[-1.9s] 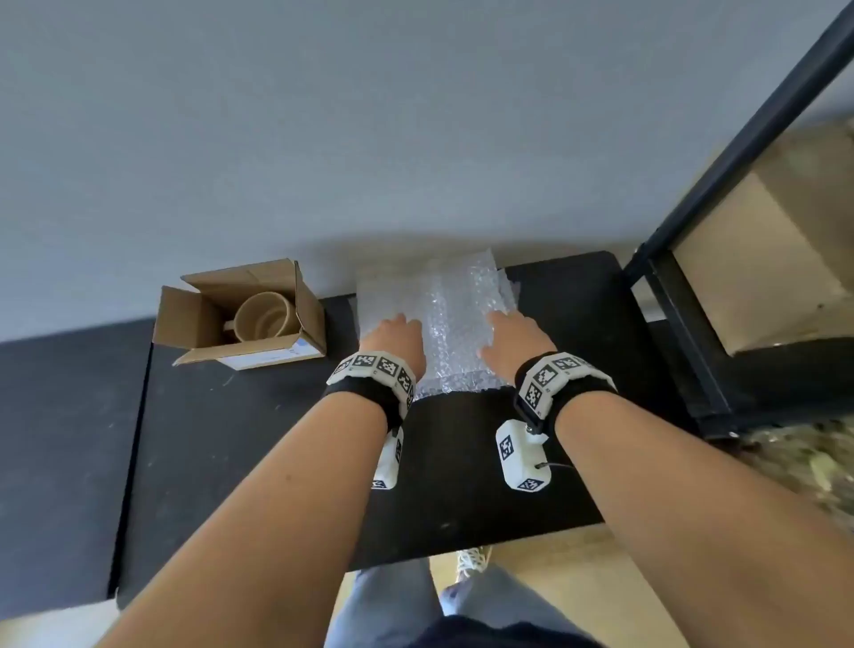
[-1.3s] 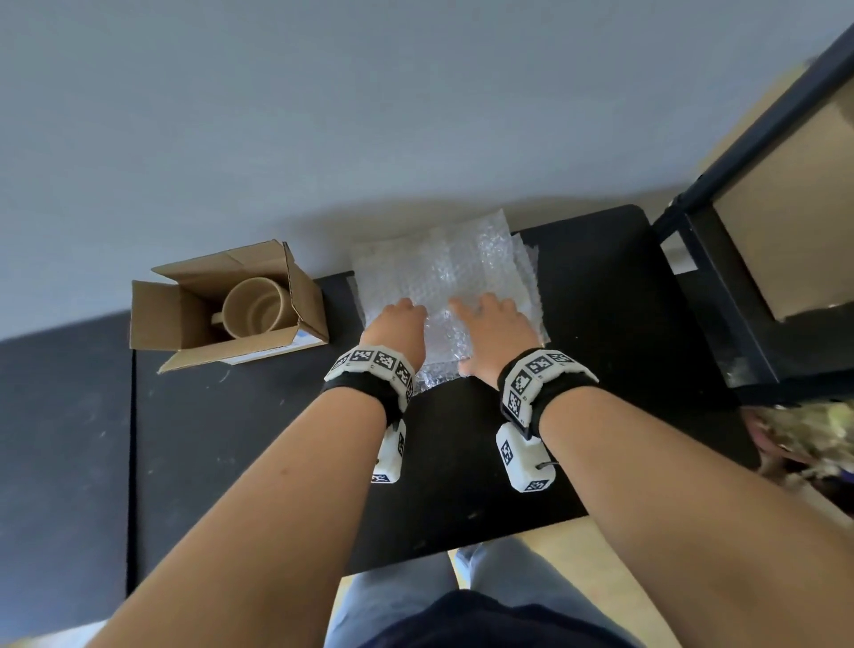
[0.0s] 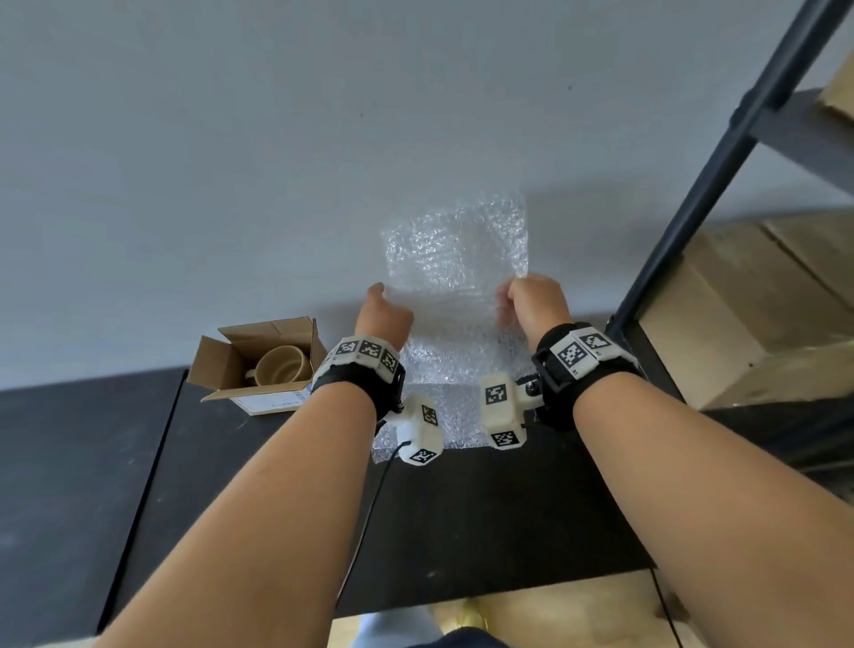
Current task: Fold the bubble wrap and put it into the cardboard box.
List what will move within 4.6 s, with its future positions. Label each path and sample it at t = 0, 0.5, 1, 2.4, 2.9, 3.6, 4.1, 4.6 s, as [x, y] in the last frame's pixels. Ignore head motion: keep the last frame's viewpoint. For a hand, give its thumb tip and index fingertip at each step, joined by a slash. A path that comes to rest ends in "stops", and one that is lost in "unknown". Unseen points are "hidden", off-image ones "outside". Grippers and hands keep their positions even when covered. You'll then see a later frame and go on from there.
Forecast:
clear bubble wrap sheet: [456, 287] [448, 324] [438, 318] [248, 364] [261, 357] [272, 362] [261, 359] [266, 358]
left hand: [395, 314]/[381, 284] [381, 323]/[385, 272] [371, 298]/[367, 294] [199, 371]/[218, 353] [215, 369]/[237, 346] [235, 364]/[242, 366] [234, 363]/[252, 351] [240, 363]/[251, 365]
right hand: [517, 301]/[497, 296] [505, 308]/[495, 271] [492, 307]/[490, 305] [293, 357]/[287, 335] [303, 347]/[295, 340] [304, 361]/[301, 354] [289, 350]/[289, 349] [299, 353]/[294, 368]

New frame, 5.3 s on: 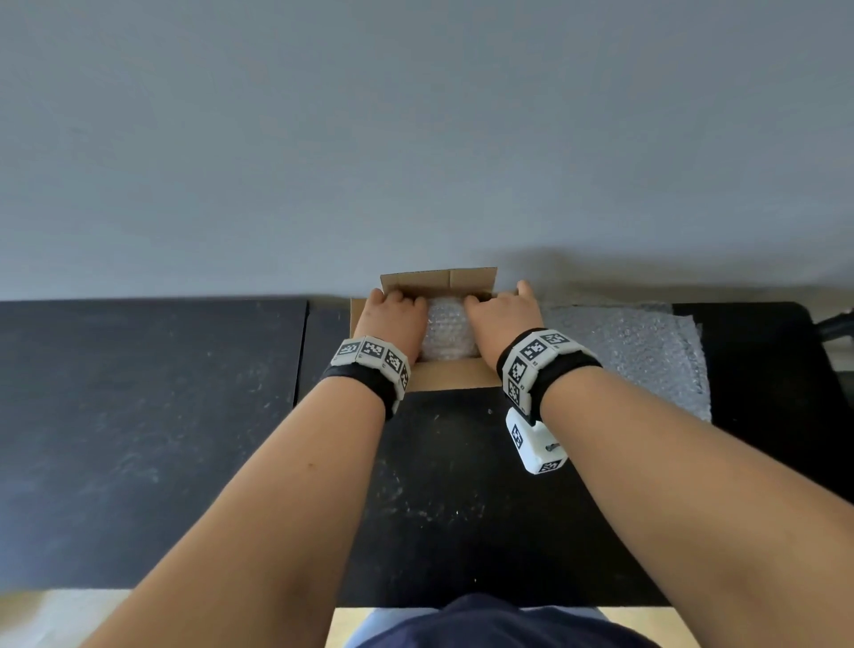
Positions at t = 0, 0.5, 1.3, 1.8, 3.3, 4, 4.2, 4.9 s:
clear bubble wrap sheet: [447, 329] [453, 358] [453, 356] hidden [431, 354] stops
clear bubble wrap sheet: [632, 357] [632, 357] [632, 357] [632, 357] [617, 368] [655, 376] [653, 391] [635, 396]
left hand: [410, 337]/[415, 311] [406, 352]/[415, 341] [407, 363]/[422, 337] [485, 348]/[504, 329] [593, 415]/[588, 413] [619, 418]/[620, 408] [643, 440]/[635, 452] [650, 422]/[579, 402]
right hand: [489, 322]/[477, 316] [493, 352]/[488, 355] [491, 357]/[480, 340] [612, 371]/[603, 360] [635, 429]/[638, 401] [726, 433]/[702, 409] [721, 438]/[688, 423] [701, 400]/[709, 420]

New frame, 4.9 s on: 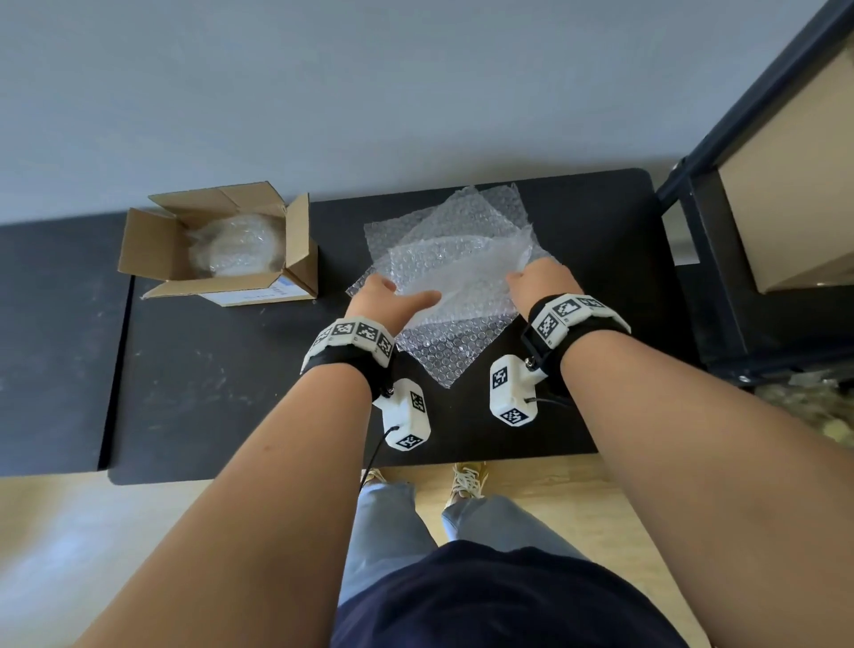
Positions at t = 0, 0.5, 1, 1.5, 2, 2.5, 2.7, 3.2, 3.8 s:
clear bubble wrap sheet: [460, 278] [456, 267] [451, 265] [451, 245] [329, 198] [54, 250] [28, 251] [49, 238] [89, 231]
left hand: [440, 291]/[393, 284] [409, 282]/[399, 300] [414, 294]/[384, 276] [410, 275]/[395, 236] [308, 208]/[314, 212] [151, 255]/[162, 255] [131, 244]/[143, 248] [147, 247]/[154, 196] [188, 235]/[194, 186]
right hand: [516, 273]/[525, 293] [513, 276]/[526, 273] [513, 262]/[517, 256] [513, 239]/[503, 248] [456, 181]/[452, 173] [291, 215]/[275, 211] [275, 220]/[262, 220] [284, 227]/[280, 202] [270, 240]/[241, 184]

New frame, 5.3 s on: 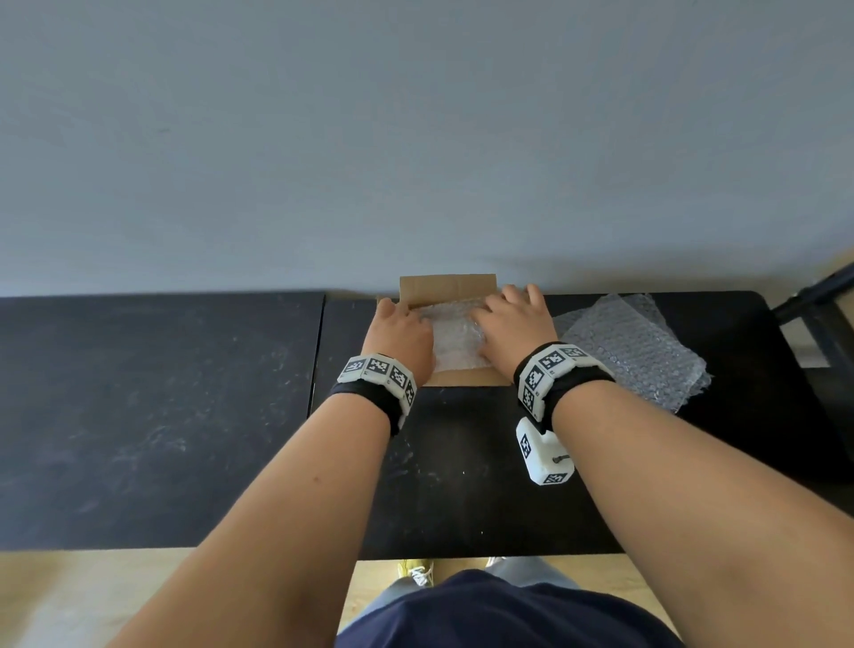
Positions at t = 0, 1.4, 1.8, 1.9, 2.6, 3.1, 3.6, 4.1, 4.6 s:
left hand: [422, 343]/[417, 341] [419, 325]/[420, 334] [426, 336]/[424, 344] [427, 330]/[427, 332] [427, 326]/[435, 313] [423, 343]/[425, 352] [413, 354]/[427, 363] [421, 371]/[433, 363] [413, 365]/[427, 369]
right hand: [491, 337]/[477, 320] [503, 330]/[492, 332] [490, 336]/[488, 332] [496, 333]/[487, 324] [491, 331]/[480, 316] [491, 330]/[480, 321] [478, 351]/[483, 359] [482, 357]/[464, 361] [491, 354]/[491, 374]

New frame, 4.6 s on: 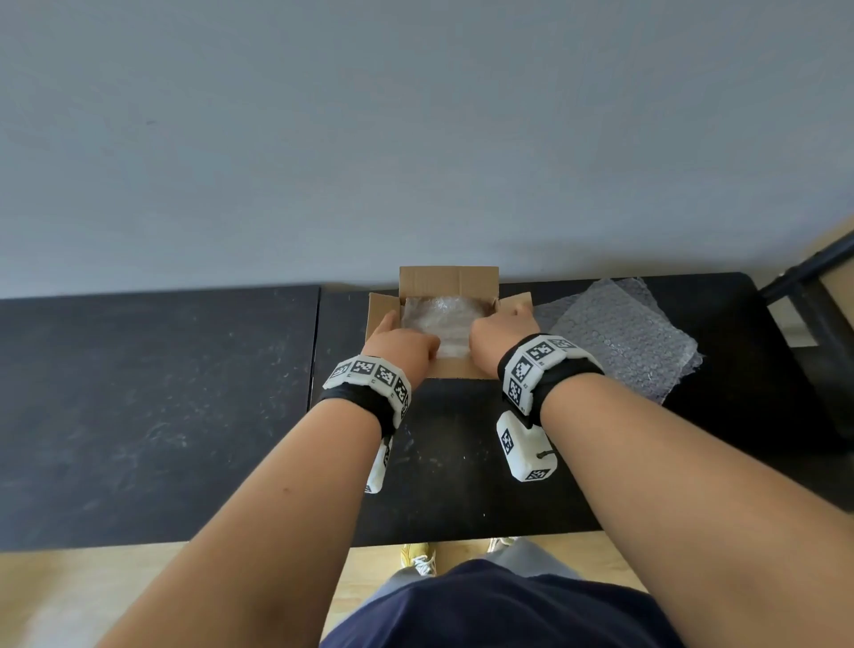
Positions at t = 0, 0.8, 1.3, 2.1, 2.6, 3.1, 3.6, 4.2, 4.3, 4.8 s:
clear bubble wrap sheet: [446, 323] [448, 320] [451, 325] [465, 318] [443, 320] stops
clear bubble wrap sheet: [622, 339] [622, 339] [622, 339] [622, 339] [622, 339] [622, 339] [616, 356] [616, 372] [629, 383] [612, 385]
left hand: [411, 353]/[425, 357] [413, 324]/[424, 314] [411, 318]/[418, 306] [426, 312]/[440, 292] [542, 326]/[550, 311] [599, 380]/[605, 348] [587, 412]/[589, 390] [640, 378]/[616, 390] [653, 375]/[603, 383] [578, 395]/[562, 381]
right hand: [488, 339]/[489, 359] [479, 327]/[471, 323] [486, 321]/[479, 308] [495, 324]/[496, 308] [626, 356]/[621, 338] [669, 390]/[658, 371] [659, 419]/[638, 398] [688, 393]/[675, 405] [700, 386]/[691, 399] [672, 366]/[666, 380]

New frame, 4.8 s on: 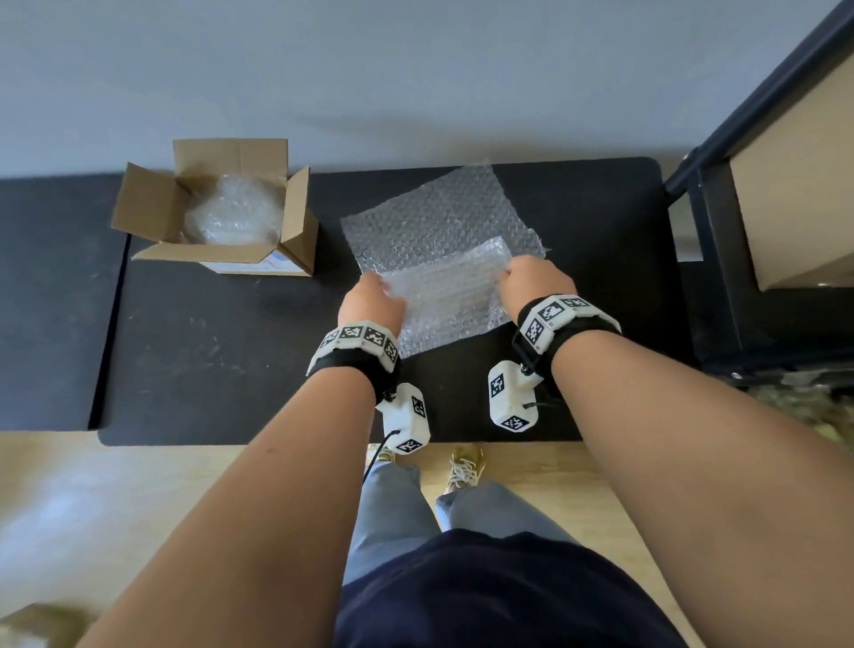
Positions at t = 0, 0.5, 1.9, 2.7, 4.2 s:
clear bubble wrap sheet: [447, 294] [457, 290] [443, 212] [448, 251] [439, 222]
left hand: [395, 303]/[386, 287] [398, 296]/[412, 265] [405, 205]/[413, 211] [355, 214]/[375, 192] [419, 212]/[412, 211]
right hand: [512, 273]/[508, 289] [505, 269]/[523, 248] [489, 228]/[479, 228] [500, 224]/[473, 222] [499, 202]/[446, 208]

